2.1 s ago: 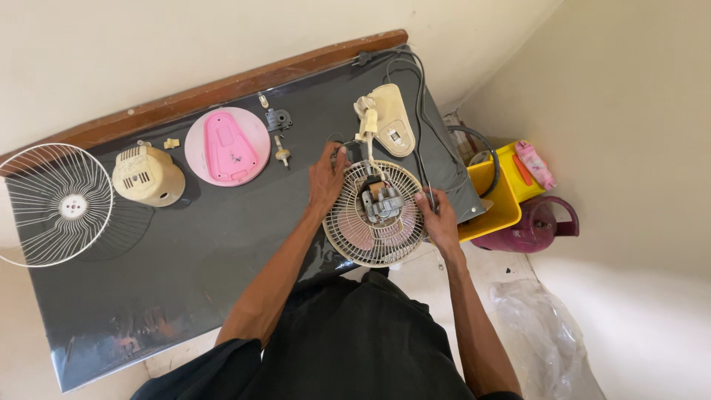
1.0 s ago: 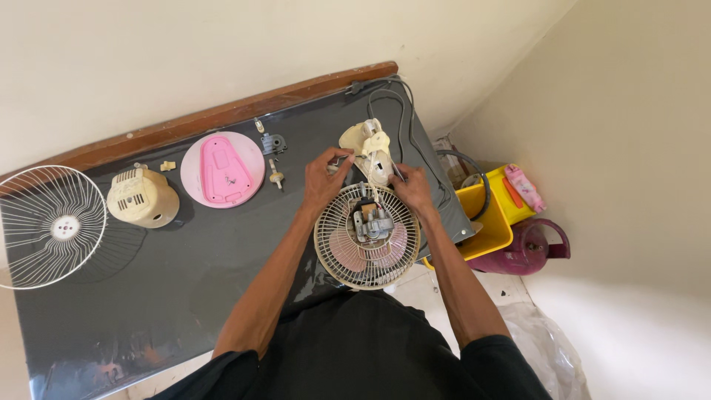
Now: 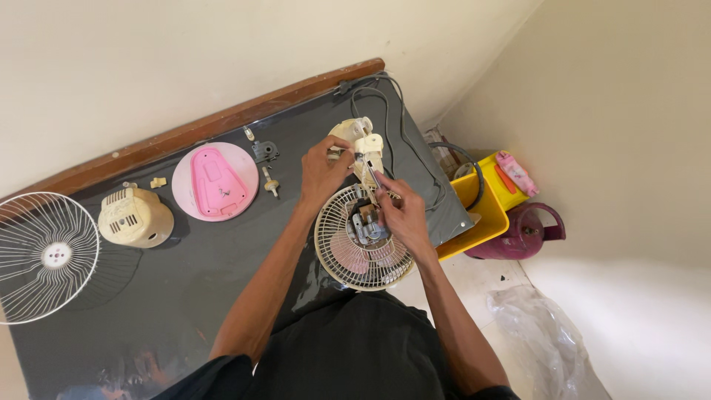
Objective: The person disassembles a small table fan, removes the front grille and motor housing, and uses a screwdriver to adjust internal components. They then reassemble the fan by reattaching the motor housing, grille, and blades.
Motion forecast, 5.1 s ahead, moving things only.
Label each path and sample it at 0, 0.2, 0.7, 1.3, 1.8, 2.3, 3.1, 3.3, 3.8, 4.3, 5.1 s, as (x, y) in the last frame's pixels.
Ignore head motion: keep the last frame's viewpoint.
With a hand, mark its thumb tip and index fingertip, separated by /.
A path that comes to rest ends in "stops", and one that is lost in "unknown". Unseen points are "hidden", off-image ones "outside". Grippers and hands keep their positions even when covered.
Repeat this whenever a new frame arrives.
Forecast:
screwdriver: (377, 181) (373, 179) (371, 179) (369, 181) (367, 181) (368, 184) (370, 182) (370, 179) (375, 189) (379, 208) (378, 199)
metal link arm with round gear: (339, 152) (339, 157) (344, 160) (349, 162) (348, 164) hidden hidden hidden hidden (357, 167) (350, 170)
left hand: (350, 151)/(351, 148) (349, 152)/(353, 147) (344, 154)/(351, 154) (338, 147)/(355, 153) (342, 152)/(354, 153) (344, 157)/(355, 155) (353, 160)/(359, 155) (353, 159)/(364, 155) (349, 160)/(361, 157) (348, 161)/(360, 158) (342, 155)/(355, 156)
right hand: (379, 192)/(375, 174) (378, 189)/(371, 168) (377, 192)/(369, 167) (376, 194)/(367, 170) (374, 195)/(365, 171) (374, 190)/(365, 174) (372, 191)/(370, 175) (375, 188)/(376, 186) (374, 192)/(371, 190) (373, 189)/(370, 187) (385, 198)/(372, 181)

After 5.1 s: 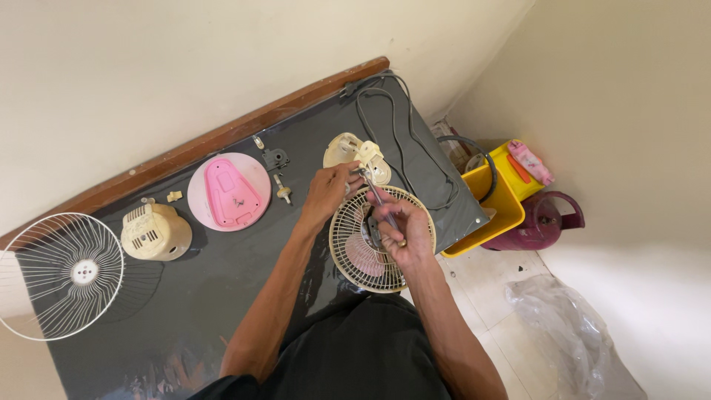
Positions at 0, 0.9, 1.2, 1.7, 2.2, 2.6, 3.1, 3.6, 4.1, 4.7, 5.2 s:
left hand: (344, 164)/(358, 163) (345, 170)/(362, 163) (345, 169)/(362, 164) (343, 168)/(361, 164) (343, 168)/(360, 165) (342, 170)/(359, 165) (347, 173)/(360, 165) (351, 172)/(364, 166) stops
right hand: (388, 205)/(375, 189) (380, 200)/(373, 194) (386, 196)/(366, 196) (371, 201)/(366, 192) (377, 204)/(373, 191) (385, 200)/(369, 188) (368, 208)/(368, 191) (395, 209)/(377, 192) (388, 210)/(380, 192) (388, 206)/(375, 197) (384, 204)/(376, 195)

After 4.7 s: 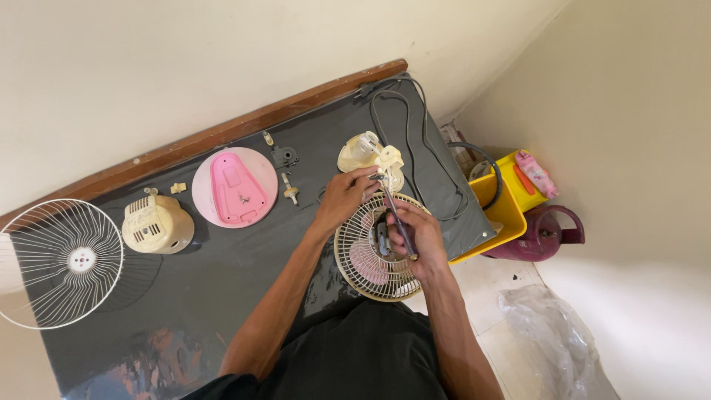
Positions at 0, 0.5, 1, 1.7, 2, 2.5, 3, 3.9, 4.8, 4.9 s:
screwdriver: (399, 221) (394, 222) (393, 220) (393, 221) (386, 222) (398, 220) (398, 225) (347, 214) (408, 202) (416, 196)
metal link arm with round gear: (371, 182) (372, 182) (369, 180) (367, 180) (367, 180) (368, 180) (365, 187) (320, 210) (313, 192) (321, 194)
left hand: (365, 177)/(376, 168) (368, 179)/(376, 169) (367, 176)/(375, 172) (370, 178)/(376, 174) (369, 178)/(375, 174) (370, 178)/(376, 174) (369, 183)/(376, 179) (329, 199)/(331, 198) (319, 174)/(319, 176) (319, 166)/(318, 167)
right hand: (402, 211)/(388, 201) (399, 210)/(390, 200) (396, 215)/(389, 195) (400, 216)/(389, 195) (388, 219)/(388, 200) (395, 208)/(393, 198) (402, 214)/(393, 203) (355, 220)/(346, 207) (410, 198)/(404, 177) (421, 198)/(416, 180)

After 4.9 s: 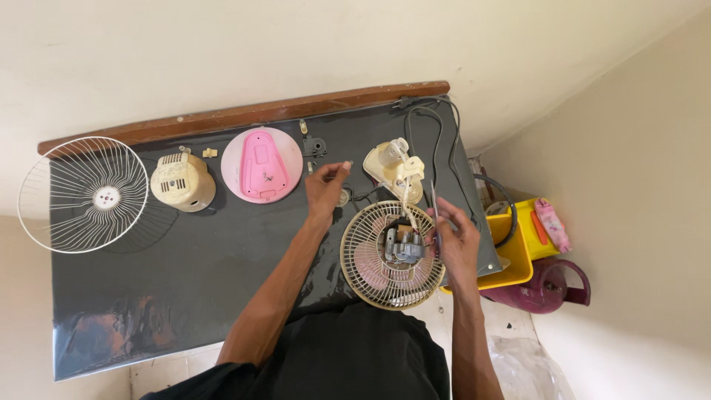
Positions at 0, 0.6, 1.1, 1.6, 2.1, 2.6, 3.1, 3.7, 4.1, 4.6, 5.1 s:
fan head with rear grille, motor and pink blades: (393, 254) (393, 254) (393, 254) (393, 254) (393, 254) (393, 254) (393, 254) (403, 263) (404, 264) (404, 259) (401, 259)
screwdriver: (435, 216) (429, 198) (394, 145) (394, 143) (386, 138) (404, 136) (454, 210) (459, 254) (463, 254) (462, 245) (457, 242)
metal link arm with round gear: (342, 192) (344, 179) (345, 175) stops
left hand: (348, 165)/(346, 166) (347, 150)/(344, 152) (344, 149)/(340, 149) (339, 141)/(337, 142) (340, 141)/(337, 143) (338, 142)/(332, 147) (369, 203)/(366, 198) (374, 233)/(363, 221) (369, 234)/(358, 222) (363, 227)/(356, 222) (360, 229)/(355, 225)
right hand: (440, 218)/(439, 200) (425, 204)/(426, 183) (391, 162)/(386, 148) (390, 154)/(385, 139) (386, 152)/(380, 139) (403, 153)/(396, 138) (452, 219)/(446, 205) (450, 253)/(452, 243) (457, 252)/(453, 243) (454, 250)/(451, 240) (451, 248)/(447, 238)

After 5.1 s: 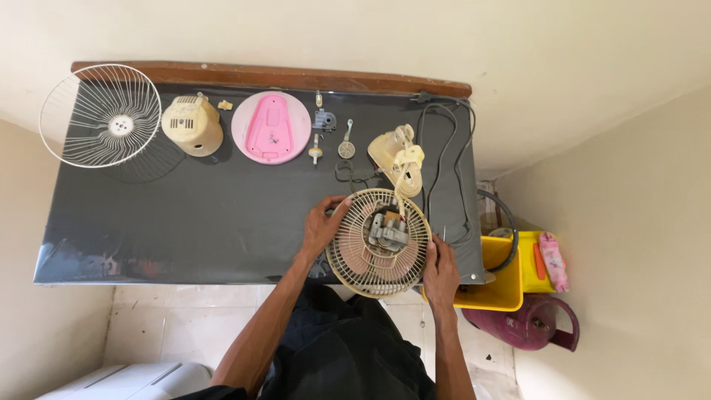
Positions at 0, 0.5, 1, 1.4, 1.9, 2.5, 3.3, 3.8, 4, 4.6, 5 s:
fan head with rear grille, motor and pink blades: (379, 242) (379, 241) (377, 243) (377, 243) (377, 242) (378, 242) (376, 240) (364, 242) stops
cream plastic fan base: (396, 160) (396, 160) (396, 160) (396, 160) (396, 160) (396, 160) (396, 160) (396, 160) (396, 160) (393, 162) (414, 153)
screwdriver: (441, 240) (444, 238) (444, 241) (439, 248) (443, 238) (444, 238) (440, 239) (430, 248) (437, 242) (427, 166) (441, 164)
left hand: (346, 204)/(344, 201) (349, 206)/(347, 199) (346, 205)/(345, 201) (341, 201)/(343, 198) (341, 200)/(343, 200) (341, 201)/(343, 200) (340, 199)/(342, 199) (333, 195)/(335, 194) (335, 195)/(336, 195) (349, 215)/(335, 197) (351, 216)/(336, 196)
right hand: (433, 244)/(433, 235) (437, 241)/(435, 236) (437, 243)/(434, 237) (437, 244)/(434, 235) (437, 245)/(433, 236) (437, 244)/(433, 236) (432, 241)/(430, 238) (419, 246)/(421, 246) (424, 238)/(429, 234) (387, 192)/(421, 169) (399, 184)/(431, 174)

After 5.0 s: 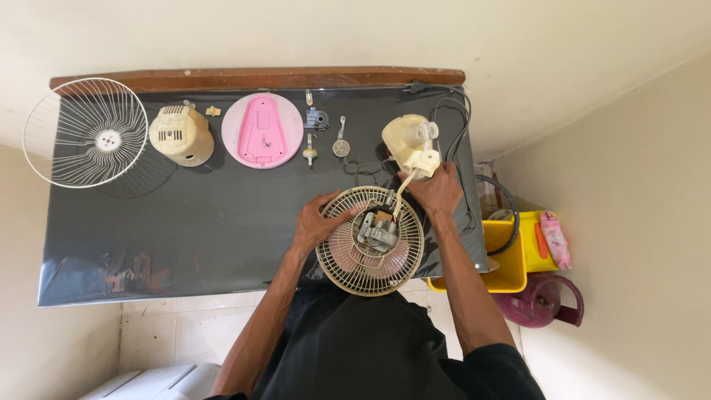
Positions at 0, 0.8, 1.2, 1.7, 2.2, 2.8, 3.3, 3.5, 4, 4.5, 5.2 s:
cream plastic fan base: (411, 144) (438, 136) (442, 135) (433, 132) (436, 136) (422, 148) (406, 159) (394, 163) (394, 170) (430, 165) (438, 158)
screwdriver: (440, 153) (477, 157) (484, 157) (476, 150) (479, 163) (431, 187) (429, 197) (432, 189) (439, 192) (460, 202) (465, 208)
left hand: (354, 213)/(337, 194) (392, 203)/(377, 166) (400, 181)/(398, 172) (395, 185)/(393, 176) (374, 171)/(381, 155) (376, 127)/(387, 134) (375, 131)/(394, 137) (388, 141)/(407, 148) (399, 152)/(414, 151) (407, 152)/(416, 139) (398, 154)/(416, 157)
right hand: (399, 177)/(430, 164) (429, 166)/(468, 153) (437, 167)/(473, 151) (431, 169)/(465, 145) (441, 174)/(471, 149) (419, 202)/(413, 171) (403, 211)/(412, 187) (407, 204)/(419, 180) (407, 201)/(414, 185) (436, 200)/(441, 193) (457, 210)/(454, 187)

